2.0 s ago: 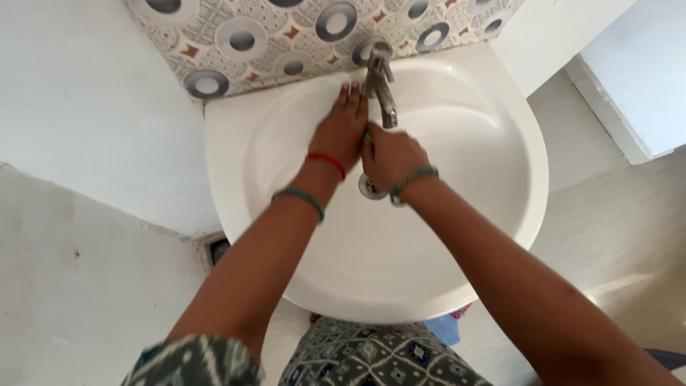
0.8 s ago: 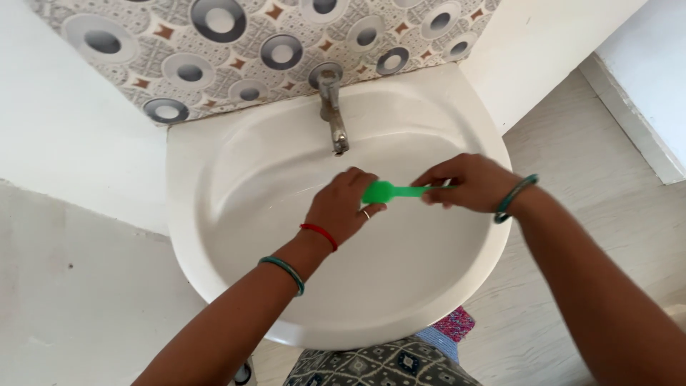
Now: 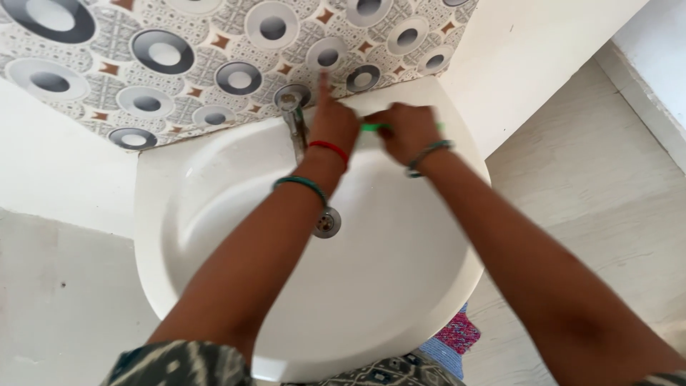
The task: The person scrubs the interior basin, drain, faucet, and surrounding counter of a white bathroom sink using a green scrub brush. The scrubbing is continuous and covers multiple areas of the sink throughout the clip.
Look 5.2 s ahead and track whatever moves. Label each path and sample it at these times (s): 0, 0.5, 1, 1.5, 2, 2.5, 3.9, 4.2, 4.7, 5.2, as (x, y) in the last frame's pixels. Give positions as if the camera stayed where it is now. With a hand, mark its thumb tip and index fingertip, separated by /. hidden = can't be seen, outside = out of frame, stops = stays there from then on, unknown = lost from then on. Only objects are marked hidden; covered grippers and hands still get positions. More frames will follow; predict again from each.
green scrub brush: (377, 128) (419, 123) (369, 125) (426, 132) (365, 130) (424, 133) (380, 130) (372, 130) (397, 124) (393, 133)
left hand: (340, 127)/(334, 132) (368, 127)/(375, 106) (330, 120)/(326, 130) (385, 130)/(384, 132) (328, 130)/(326, 127) (380, 127)/(378, 129) (344, 124)/(343, 126) (335, 126)/(333, 122) (365, 115)/(364, 115) (354, 145)/(353, 140)
right hand: (383, 130)/(365, 122) (420, 128)/(403, 121) (374, 130)/(353, 122) (431, 137)/(413, 128) (371, 135)/(349, 125) (427, 140)/(407, 127) (386, 138)/(362, 125) (379, 136)/(353, 121) (400, 129)/(378, 119) (388, 146)/(373, 130)

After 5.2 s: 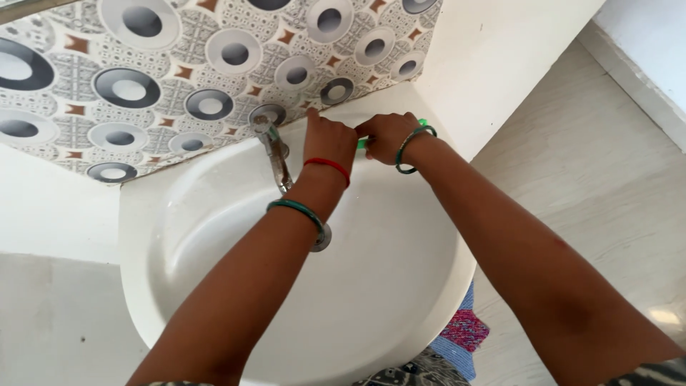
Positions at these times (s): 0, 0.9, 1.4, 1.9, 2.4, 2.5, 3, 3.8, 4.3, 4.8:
green scrub brush: (372, 140) (333, 154) (342, 152) (350, 152) (410, 128) (410, 128) (423, 143) (342, 146) (281, 162) (251, 205)
left hand: (335, 156)/(333, 151) (317, 165)/(305, 158) (316, 159)/(316, 144) (326, 162)/(335, 127) (405, 133)/(413, 108) (404, 130)/(413, 106) (417, 140)/(424, 120) (311, 140)/(313, 96) (278, 169)/(267, 134) (239, 194)/(224, 148)
right hand: (368, 154)/(352, 140) (328, 167)/(325, 163) (343, 158)/(336, 151) (348, 155)/(351, 147) (412, 134)/(414, 119) (410, 136)/(415, 119) (423, 148)/(429, 133) (325, 146)/(319, 122) (279, 177)/(265, 151) (263, 229)/(243, 191)

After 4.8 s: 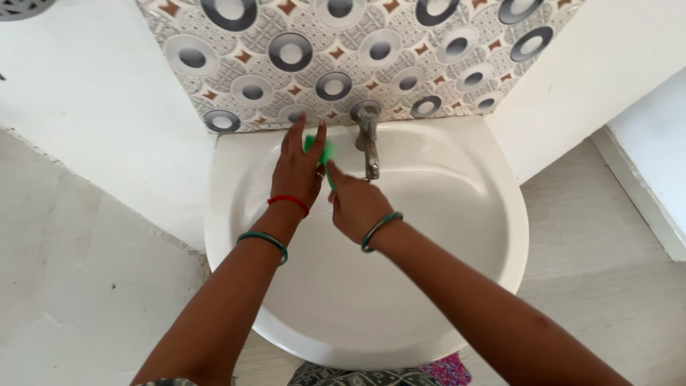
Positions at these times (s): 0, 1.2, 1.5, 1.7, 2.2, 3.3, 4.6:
green scrub brush: (330, 180) (360, 177) (359, 173) (354, 172) (300, 196) (395, 273) (406, 266)
left hand: (314, 169)/(322, 124) (353, 170)/(354, 134) (355, 172)/(354, 132) (349, 170)/(348, 131) (280, 191)/(269, 164) (353, 310)/(347, 287) (342, 304)/(315, 264)
right hand: (341, 202)/(331, 165) (360, 192)/(363, 161) (358, 186)/(359, 155) (351, 182)/(350, 152) (300, 201)/(284, 178) (389, 286)/(383, 270) (404, 282)/(404, 264)

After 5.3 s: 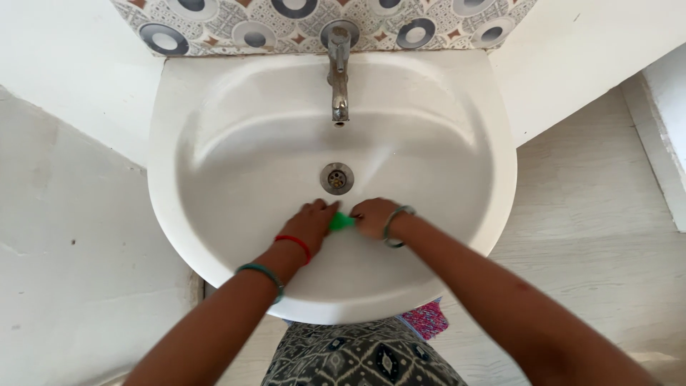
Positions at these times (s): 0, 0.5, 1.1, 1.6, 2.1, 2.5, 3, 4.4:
green scrub brush: (364, 221) (353, 210) (403, 231) (414, 226) (419, 218) (436, 214) (443, 214) (431, 212)
left hand: (324, 230)/(338, 204) (312, 224)/(322, 200) (360, 254)/(365, 234) (372, 243)/(379, 222) (380, 234)/(385, 211) (394, 237)/(399, 212) (396, 233)/(406, 215) (381, 223)/(401, 184)
right hand: (357, 220)/(350, 218) (338, 217)/(330, 203) (391, 236)/(377, 234) (406, 231)/(396, 233) (410, 224)/(407, 221) (425, 219)/(416, 221) (437, 227)/(437, 230) (416, 214)/(416, 217)

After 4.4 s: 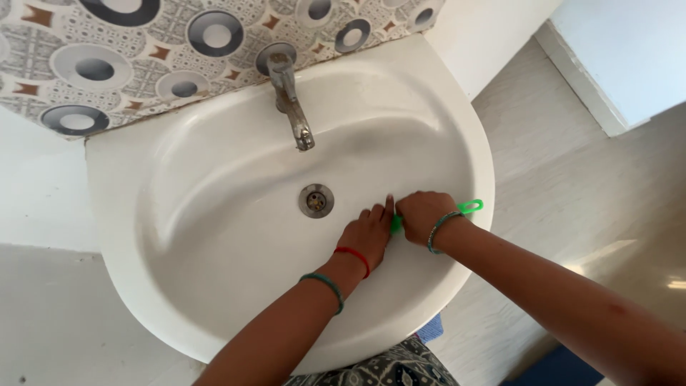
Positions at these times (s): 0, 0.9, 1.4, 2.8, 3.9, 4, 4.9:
green scrub brush: (426, 217) (311, 211) (350, 213) (270, 186) (299, 183) (314, 178) (340, 163)
left hand: (378, 240)/(388, 195) (281, 248)/(275, 207) (320, 224)/(319, 193) (251, 171)/(259, 144) (248, 191)/(256, 159) (247, 198)/(262, 172) (291, 208)/(304, 174)
right hand: (412, 223)/(412, 225) (292, 217)/(277, 212) (330, 216)/(331, 208) (277, 199)/(266, 157) (298, 198)/(276, 169) (308, 193)/(284, 167) (329, 176)/(308, 163)

